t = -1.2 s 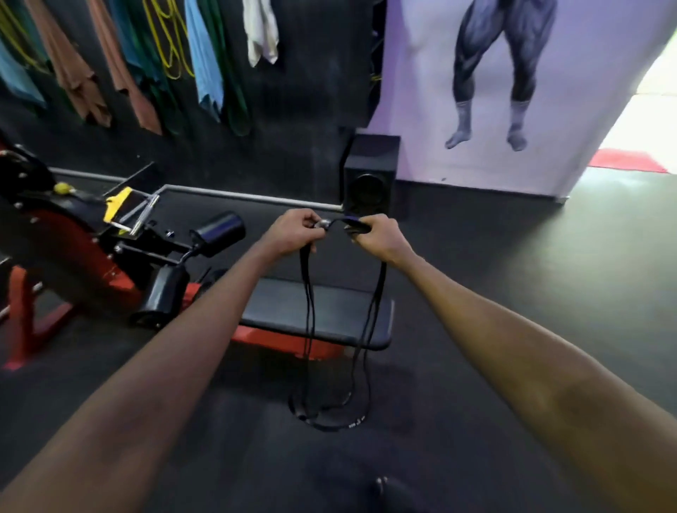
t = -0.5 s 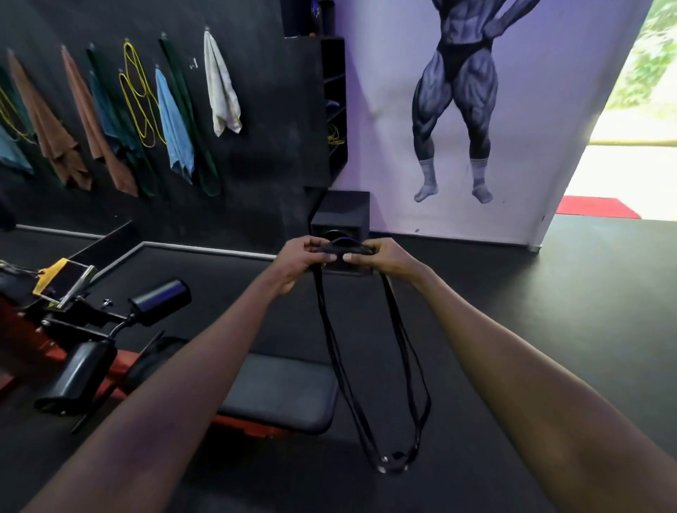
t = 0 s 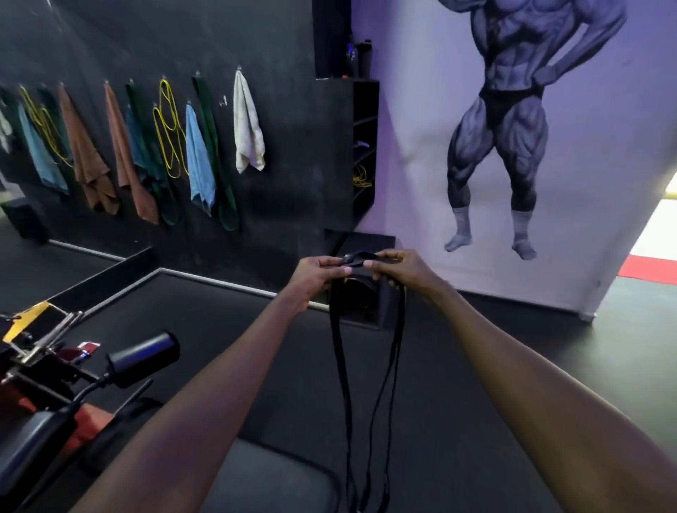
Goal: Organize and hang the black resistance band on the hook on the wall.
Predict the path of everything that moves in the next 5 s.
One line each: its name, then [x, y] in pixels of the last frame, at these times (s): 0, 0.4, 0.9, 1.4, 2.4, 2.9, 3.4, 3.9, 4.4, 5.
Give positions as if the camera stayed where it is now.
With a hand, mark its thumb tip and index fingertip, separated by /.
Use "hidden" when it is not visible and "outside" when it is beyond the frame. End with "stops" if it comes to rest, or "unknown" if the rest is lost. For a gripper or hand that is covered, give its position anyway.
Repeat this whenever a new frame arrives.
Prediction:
black resistance band: [344, 376] [317, 279] [308, 219] [252, 187] [168, 166] [154, 155] [159, 147] [157, 146] [167, 151] [171, 154]
left hand: [351, 273]/[350, 265] [330, 214]/[325, 213] [291, 172]/[288, 175] [245, 150]/[247, 154] [165, 137]/[167, 140] [151, 125]/[152, 124] [149, 116]/[150, 116] [158, 117]/[158, 115] [167, 123]/[166, 122] [174, 126]/[174, 126]
right hand: [367, 263]/[369, 265] [338, 208]/[339, 207] [294, 164]/[295, 169] [250, 143]/[254, 149] [170, 135]/[173, 143] [153, 122]/[154, 129] [152, 117]/[154, 118] [160, 116]/[164, 117] [173, 125]/[175, 123] [177, 126]/[179, 126]

